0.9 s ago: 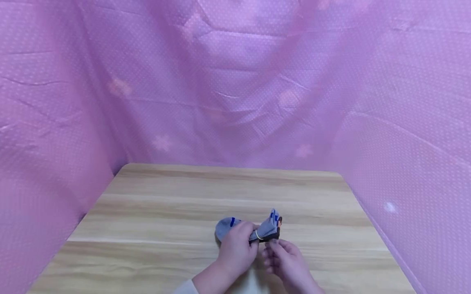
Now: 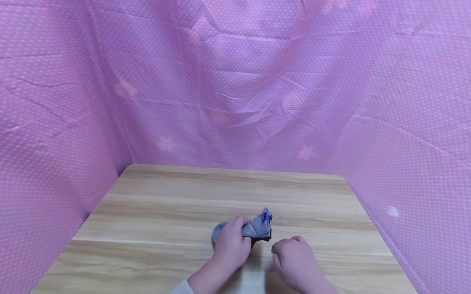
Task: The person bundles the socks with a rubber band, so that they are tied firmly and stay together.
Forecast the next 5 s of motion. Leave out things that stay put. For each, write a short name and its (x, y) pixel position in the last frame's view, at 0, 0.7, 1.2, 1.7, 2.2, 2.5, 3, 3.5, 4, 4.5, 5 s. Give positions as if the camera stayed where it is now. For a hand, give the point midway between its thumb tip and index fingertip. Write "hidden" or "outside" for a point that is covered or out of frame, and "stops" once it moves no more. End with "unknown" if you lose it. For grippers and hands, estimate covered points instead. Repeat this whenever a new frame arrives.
bundle of gray and dark brown socks: (245, 231) (246, 232) (249, 238) (251, 239) (256, 243) (257, 245) (259, 245) (261, 243) (261, 239) (270, 249) (270, 263)
yellow rubber band: (267, 252) (275, 235) (268, 240) (268, 244) (267, 245) (264, 246) (267, 243) (267, 241) (264, 240) (266, 250) (275, 267)
left hand: (246, 229) (247, 228) (252, 237) (254, 245) (255, 252) (254, 251) (255, 247) (259, 247) (261, 243) (264, 229) (278, 251)
right hand: (273, 254) (269, 233) (260, 244) (258, 250) (258, 249) (258, 250) (261, 247) (262, 244) (260, 246) (257, 243) (258, 254)

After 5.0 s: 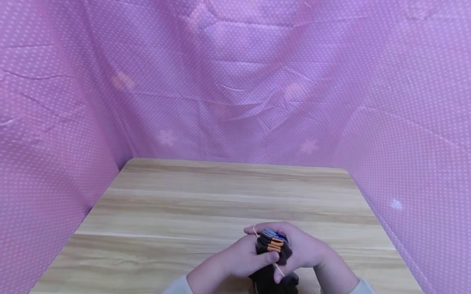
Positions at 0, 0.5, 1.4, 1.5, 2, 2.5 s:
bundle of gray and dark brown socks: (271, 260) (269, 247) (269, 252) (269, 253) (266, 239) (253, 231)
yellow rubber band: (275, 265) (266, 244) (270, 235) (269, 235) (267, 225) (269, 227)
left hand: (279, 248) (269, 225) (268, 228) (266, 231) (263, 231) (244, 229)
right hand: (258, 251) (257, 233) (270, 236) (270, 236) (271, 223) (273, 221)

